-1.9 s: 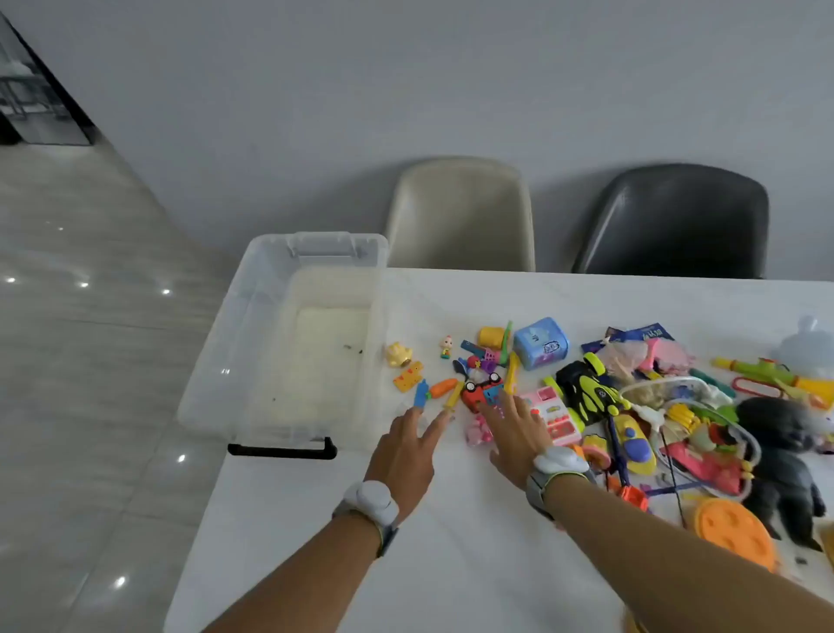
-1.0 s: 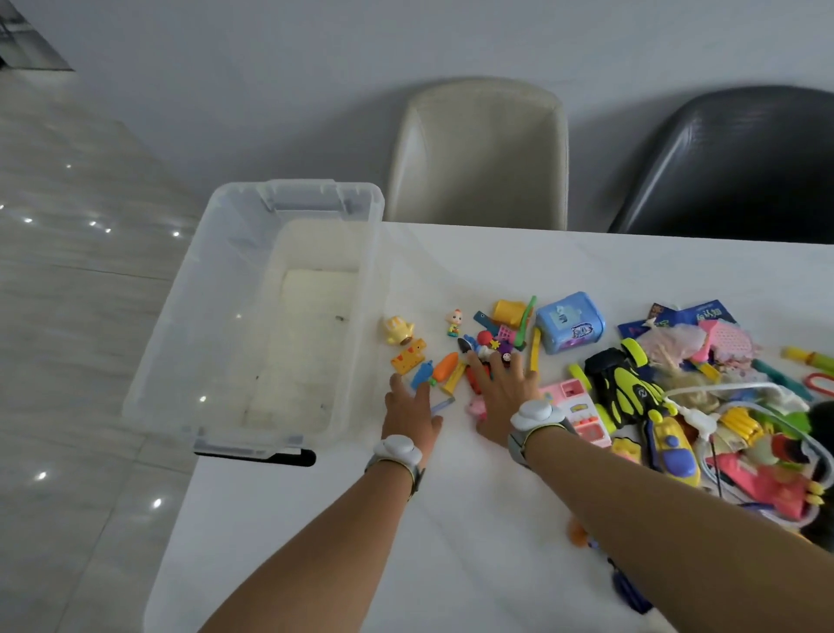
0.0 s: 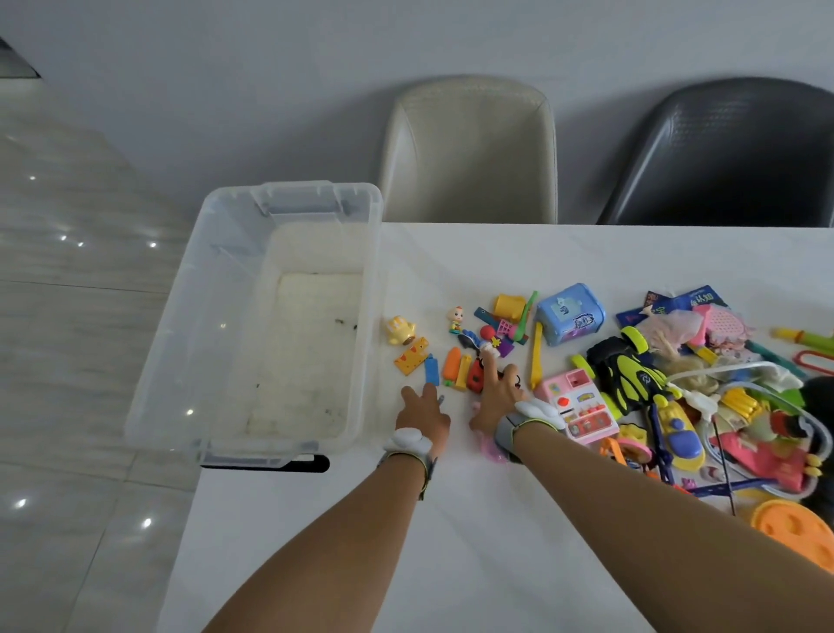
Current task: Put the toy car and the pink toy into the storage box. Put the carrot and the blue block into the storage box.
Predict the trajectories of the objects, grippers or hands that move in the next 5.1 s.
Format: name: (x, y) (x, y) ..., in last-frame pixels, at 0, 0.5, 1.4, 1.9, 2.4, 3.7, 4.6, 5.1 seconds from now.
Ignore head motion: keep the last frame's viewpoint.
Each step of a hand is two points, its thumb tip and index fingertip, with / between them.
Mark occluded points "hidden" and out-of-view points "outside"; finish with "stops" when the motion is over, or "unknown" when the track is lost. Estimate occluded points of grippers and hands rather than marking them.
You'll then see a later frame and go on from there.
red toy car: (478, 375) (500, 373) (293, 271) (311, 346) (301, 361) (313, 380) stops
translucent pink toy: (493, 446) (501, 443) (285, 357) (299, 409) (286, 409) (269, 405) stops
small pale blue stick: hidden hidden (235, 312) (294, 352) hidden (278, 369) stops
orange toy carrot: (452, 364) (452, 364) (452, 364) (452, 364) (452, 364) (456, 364) (468, 361) (459, 341)
left hand: (436, 411)/(429, 393) (456, 408)/(448, 405) (225, 335)/(219, 332) (271, 349)/(264, 358) (253, 370)/(261, 372) (439, 366)/(422, 347) (446, 379)/(409, 359) (432, 385)/(428, 367)
right hand: (477, 419)/(487, 353) (478, 414)/(515, 359) (248, 323)/(312, 254) (274, 374)/(334, 329) (284, 380)/(314, 361) (468, 375)/(471, 353) (463, 367)/(479, 356) (465, 346)/(470, 335)

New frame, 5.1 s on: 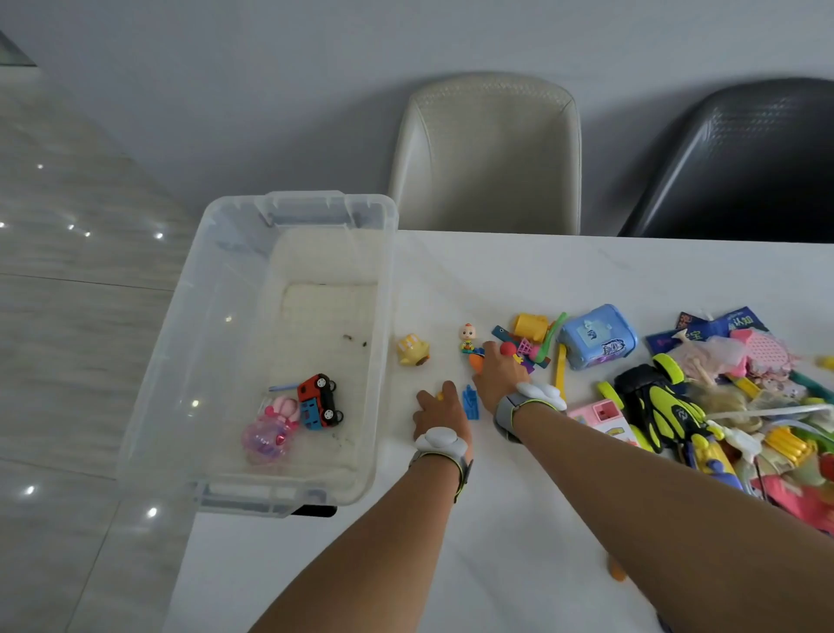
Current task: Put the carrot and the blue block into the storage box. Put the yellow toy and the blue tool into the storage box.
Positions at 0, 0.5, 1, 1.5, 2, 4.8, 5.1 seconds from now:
orange toy carrot: (476, 362) (505, 359) (533, 359) (516, 354) (504, 349) (345, 424) (345, 424)
small doll figurine: (468, 338) (468, 338) (465, 332) (466, 330) (453, 351) (345, 447) (345, 447)
purple figure with red ball: (515, 355) hidden hidden hidden hidden (340, 430) (340, 430)
left hand: (448, 412)/(443, 391) (466, 404)/(460, 392) (472, 355)/(459, 335) (472, 357)/(477, 341) (462, 375)/(468, 360) (299, 370)/(307, 370) (289, 319)/(314, 313)
right hand: (483, 370)/(488, 358) (490, 374)/(510, 367) (516, 368)/(535, 379) (516, 356)/(524, 354) (502, 359)/(510, 352) (325, 363)/(326, 347) (350, 315)/(319, 281)

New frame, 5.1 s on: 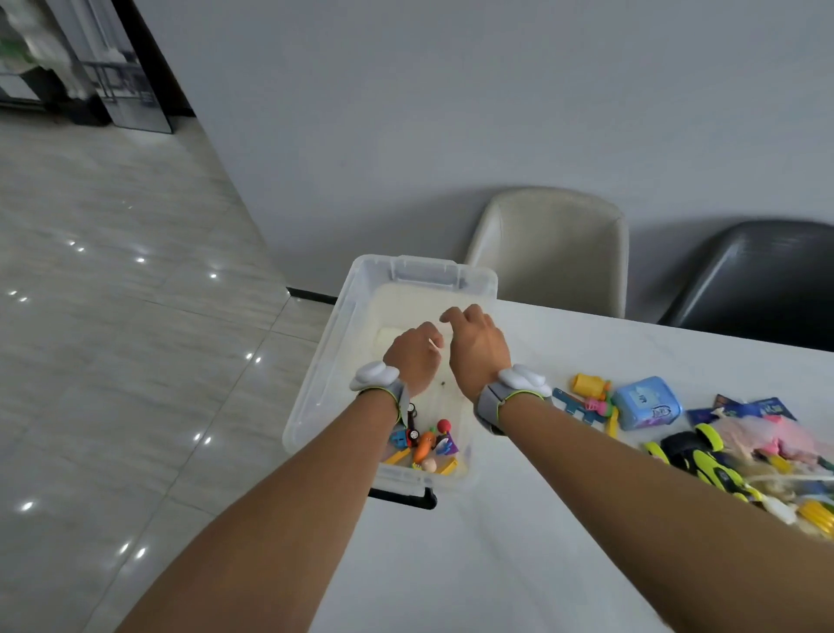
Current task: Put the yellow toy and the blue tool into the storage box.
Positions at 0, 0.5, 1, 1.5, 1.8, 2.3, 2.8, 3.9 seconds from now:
yellow-orange cup-shaped toy: (590, 386) (590, 386) (590, 386) (590, 386) (590, 386) (590, 386) (600, 390) (566, 374)
flat dark blue tool: (577, 407) (577, 407) (577, 407) (577, 407) (570, 395) (562, 420) (574, 432) (604, 399)
left hand: (424, 345)/(440, 344) (537, 335)/(554, 326) (525, 402)/(520, 367) (508, 405)/(505, 394) (505, 409)/(507, 390) (559, 373)/(553, 364) (591, 384)/(601, 384) (564, 385)/(569, 372)
right hand: (469, 348)/(450, 321) (578, 392)/(570, 362) (570, 436)/(570, 414) (553, 439)/(546, 423) (577, 413)/(584, 399) (552, 432)/(574, 433) (559, 439)/(579, 446) (595, 406)/(601, 420)

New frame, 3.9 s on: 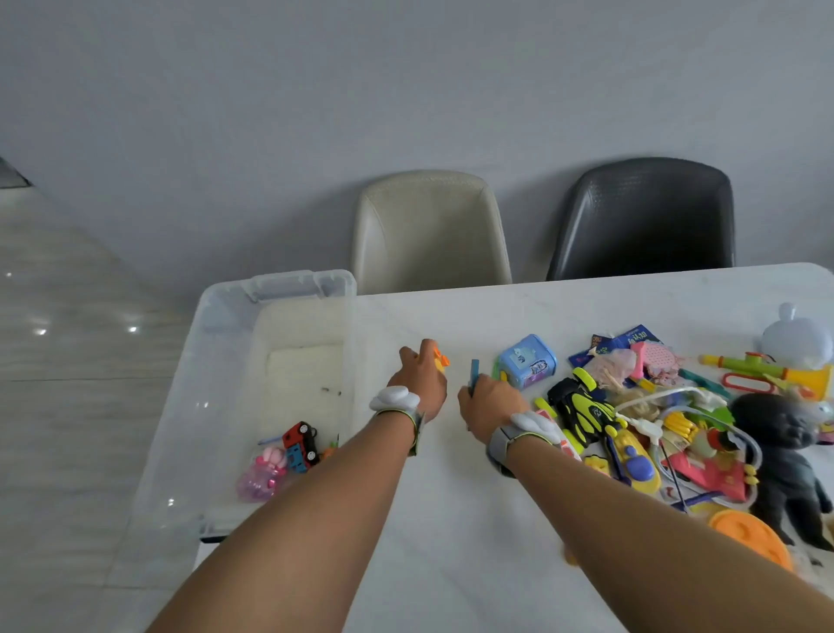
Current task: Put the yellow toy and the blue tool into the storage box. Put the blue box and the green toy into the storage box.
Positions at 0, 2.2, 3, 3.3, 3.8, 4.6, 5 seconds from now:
yellow-orange cup-shaped toy: (440, 359) (292, 390) (280, 393) stops
flat dark blue tool: (474, 375) (307, 417) (314, 420) stops
left hand: (433, 371)/(435, 358) (283, 401)/(284, 375) (309, 350)/(306, 321) (373, 334)/(374, 310) (479, 389)/(465, 370) (507, 396)/(491, 382) (487, 393)/(470, 382)
right hand: (465, 384)/(478, 395) (315, 399)/(323, 391) (334, 346)/(327, 325) (414, 360)/(415, 340) (512, 376)/(533, 359) (520, 373)/(539, 335) (504, 378)/(534, 339)

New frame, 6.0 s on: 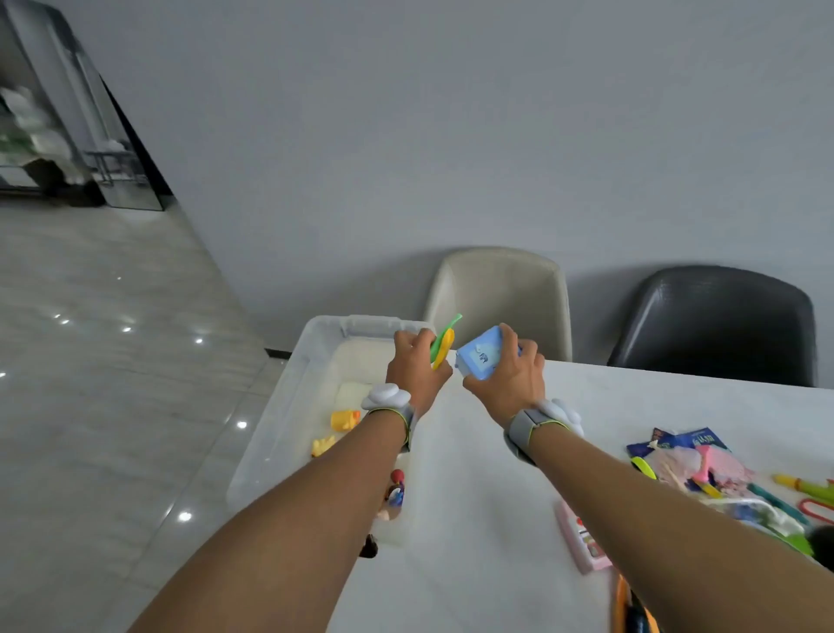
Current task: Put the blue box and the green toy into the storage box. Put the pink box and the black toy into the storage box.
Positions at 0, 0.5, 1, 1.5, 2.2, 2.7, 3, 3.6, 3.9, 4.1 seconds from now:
light blue box: (481, 354) (387, 359) (372, 388) (350, 388) stops
green and yellow toy utensils: (444, 342) (352, 389) (351, 423) (356, 434) (354, 439) stops
pink toy box: (582, 538) hidden hidden hidden hidden hidden hidden (614, 539) (619, 539) (612, 535)
black toy beetle: (641, 632) (641, 632) (641, 632) (641, 632) (641, 632) (641, 632) (641, 632) (641, 632) (641, 632) outside
left hand: (445, 365)/(433, 353) (347, 408)/(336, 397) (339, 431)/(334, 423) (345, 430)/(343, 420) (344, 409)/(343, 403) (389, 390)/(394, 382) (469, 408)/(472, 400) (613, 533)/(599, 491) (635, 581)/(617, 502) (613, 558)/(613, 495)
right hand: (467, 378)/(500, 330) (370, 384)/(392, 330) (362, 410)/(374, 368) (340, 404)/(348, 367) (371, 383)/(371, 359) (427, 378)/(421, 375) (507, 416)/(505, 405) (681, 552)/(670, 531) (667, 581)/(669, 564) (626, 600)/(657, 579)

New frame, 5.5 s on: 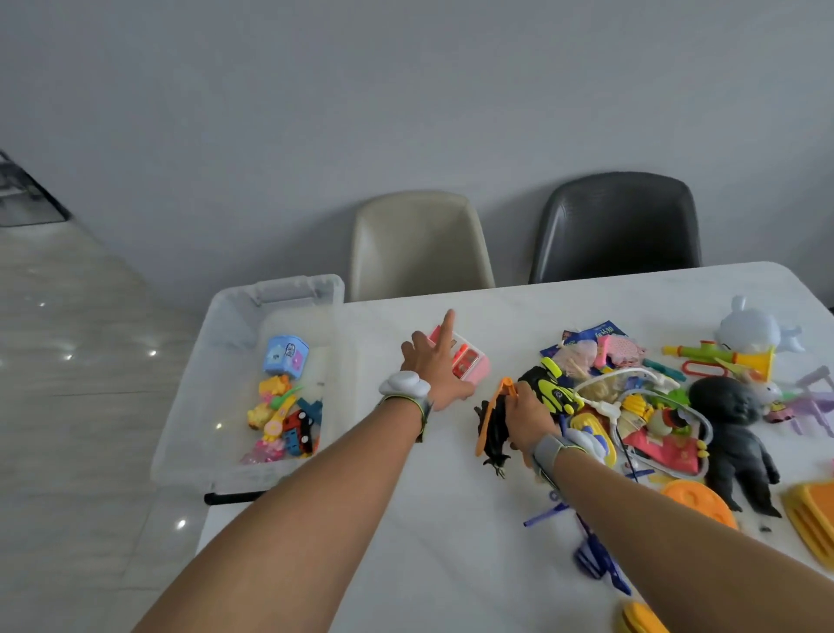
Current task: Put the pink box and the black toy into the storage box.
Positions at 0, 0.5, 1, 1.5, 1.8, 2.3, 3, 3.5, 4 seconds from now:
pink toy box: (461, 356) (358, 297) (277, 313) (310, 333) (321, 353) (298, 351) stops
black toy beetle: (495, 435) (439, 384) (361, 335) (317, 309) (327, 312) (318, 327) (270, 372) (292, 382) (292, 382)
orange toy tongs: (493, 412) (429, 365) (342, 312) (295, 284) (300, 285) (290, 302) (288, 373) (281, 390) hidden
left hand: (474, 391)/(451, 311) (383, 329)/(338, 254) (308, 338)/(254, 282) (326, 355)/(294, 319) (322, 371)/(317, 330) (276, 315)/(297, 327) (258, 376)/(238, 377) (260, 373)/(229, 347) (341, 345)/(330, 315)
right hand: (512, 399)/(511, 400) (447, 348)/(448, 351) (353, 294)/(358, 300) (302, 263)/(313, 272) (312, 268)/(317, 275) (305, 287)/(311, 288) (282, 362)/(293, 359) (288, 353)/(279, 348) (364, 331)/(352, 318)

